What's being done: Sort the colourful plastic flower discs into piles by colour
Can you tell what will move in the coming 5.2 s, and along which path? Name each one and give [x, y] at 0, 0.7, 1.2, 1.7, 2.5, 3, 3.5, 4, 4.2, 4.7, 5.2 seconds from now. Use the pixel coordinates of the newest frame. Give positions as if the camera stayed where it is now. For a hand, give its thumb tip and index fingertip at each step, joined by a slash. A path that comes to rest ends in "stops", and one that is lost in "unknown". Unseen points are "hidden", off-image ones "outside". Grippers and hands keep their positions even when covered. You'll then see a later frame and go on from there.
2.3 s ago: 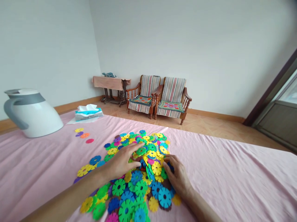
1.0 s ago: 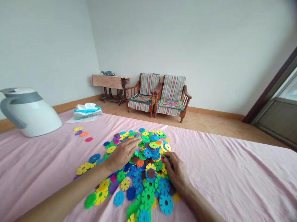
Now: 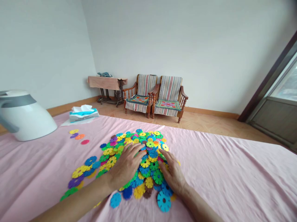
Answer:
small yellow flower disc: hidden hidden hidden hidden [170, 150] [170, 150] [172, 149] [197, 146] [207, 146] [226, 154] [226, 154]
left hand: [140, 159]/[148, 154] [151, 173]/[152, 175] [149, 172]/[150, 174] [150, 176]/[149, 173] [148, 171]/[154, 166] [147, 172]/[151, 171] [147, 171]/[151, 169] stops
right hand: [160, 162]/[158, 152] [167, 157]/[163, 156] [144, 148]/[143, 139] [165, 151]/[161, 154] [174, 150]/[172, 151] [173, 154]/[168, 146] [174, 148]/[171, 152] [198, 145]/[198, 148] [209, 147]/[210, 149] [202, 145]/[203, 146] [172, 162]/[170, 155]

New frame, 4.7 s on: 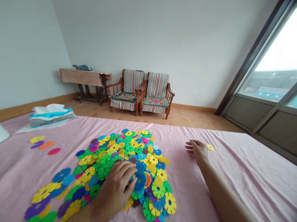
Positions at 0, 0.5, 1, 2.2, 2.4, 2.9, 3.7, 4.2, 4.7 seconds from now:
small yellow flower disc: [211, 147] [211, 147] [211, 147] [211, 147] [211, 147] [211, 147] [207, 148] [184, 154] [182, 158]
yellow flower disc: hidden hidden [155, 150] [167, 146] [180, 148] [185, 153] [176, 158] stops
right hand: [189, 141]/[189, 142] [162, 162]/[159, 155] [161, 152]/[159, 155] [169, 148]/[169, 147] [182, 149]/[179, 148] [187, 152]/[182, 152] [205, 147]/[207, 146] [182, 150]/[182, 150] [169, 181]/[162, 172]

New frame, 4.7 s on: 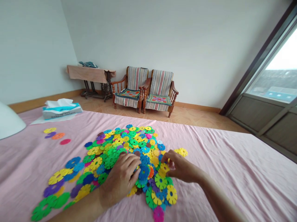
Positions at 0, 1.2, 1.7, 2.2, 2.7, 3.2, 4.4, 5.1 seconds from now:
green flower discs: hidden hidden hidden hidden hidden hidden [131, 157] [144, 143]
left hand: [139, 168]/[144, 166] [137, 169]/[144, 167] [130, 159]/[136, 157] [115, 143]/[119, 141] [120, 156]/[121, 151] [124, 151]/[129, 153] [118, 146]/[122, 144] [118, 146]/[121, 144]
right hand: [170, 174]/[164, 165] [168, 165]/[161, 157] [157, 171]/[148, 159] [156, 159]/[152, 157] [156, 159]/[152, 159] [155, 159]/[152, 160] [132, 162]/[134, 154] [143, 147]/[145, 142]

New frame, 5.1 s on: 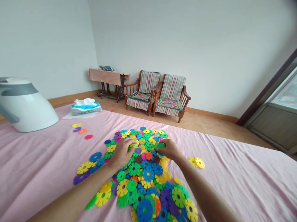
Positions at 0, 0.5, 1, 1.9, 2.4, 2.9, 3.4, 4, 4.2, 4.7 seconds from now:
green flower discs: [160, 146] [165, 147] [217, 165] [230, 201] stops
green flower disc: hidden hidden hidden hidden hidden [151, 145] [162, 150] [229, 204] stops
yellow flower disc: [191, 210] [191, 210] [191, 210] [191, 210] [191, 210] [191, 210] [191, 210] [191, 210] [191, 210] [192, 204]
right hand: [158, 150]/[159, 145] [163, 148]/[167, 147] [213, 162]/[216, 167] [231, 193]/[227, 188] [169, 163]/[166, 162] [152, 150]/[148, 145] [164, 150]/[160, 152] [222, 193]/[226, 200] [224, 192]/[223, 196] [195, 216]/[193, 203]

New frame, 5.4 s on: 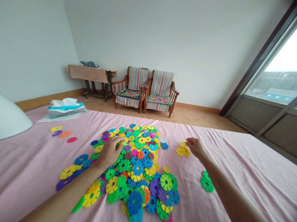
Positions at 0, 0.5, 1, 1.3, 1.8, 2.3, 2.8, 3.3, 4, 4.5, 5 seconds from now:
blue flower disc: [164, 146] [164, 146] [154, 148] [152, 148] [154, 148] [157, 155] [156, 162] [156, 162] [156, 162] hidden hidden
light green flower disc: [166, 182] [166, 182] [166, 182] [166, 182] [166, 182] [166, 182] [166, 182] [166, 182] [167, 180] [157, 166] [160, 168]
right hand: [187, 142]/[185, 141] [167, 149]/[164, 145] [154, 152]/[151, 150] [153, 155]/[150, 147] [157, 148]/[153, 149] [157, 151]/[158, 154] [158, 157]/[159, 159] [158, 157]/[156, 157] [169, 192]/[162, 177] [159, 162]/[155, 161] [124, 176]/[121, 166]

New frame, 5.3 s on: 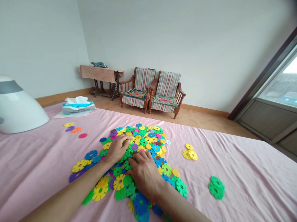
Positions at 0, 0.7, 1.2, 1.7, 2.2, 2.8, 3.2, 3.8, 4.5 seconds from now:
green flower disc: [129, 164] [201, 176] [207, 180] [213, 184] stops
green flower disc: [181, 187] [181, 187] [181, 187] [180, 184] [199, 183] [208, 188] [214, 191] stops
right hand: [126, 171]/[130, 168] [200, 169]/[202, 176] [194, 182]/[188, 179] [188, 192]/[183, 183] [200, 179]/[202, 182] [185, 171]/[184, 176] [151, 154]/[147, 152] [143, 158]/[142, 160] [143, 149]/[144, 144]

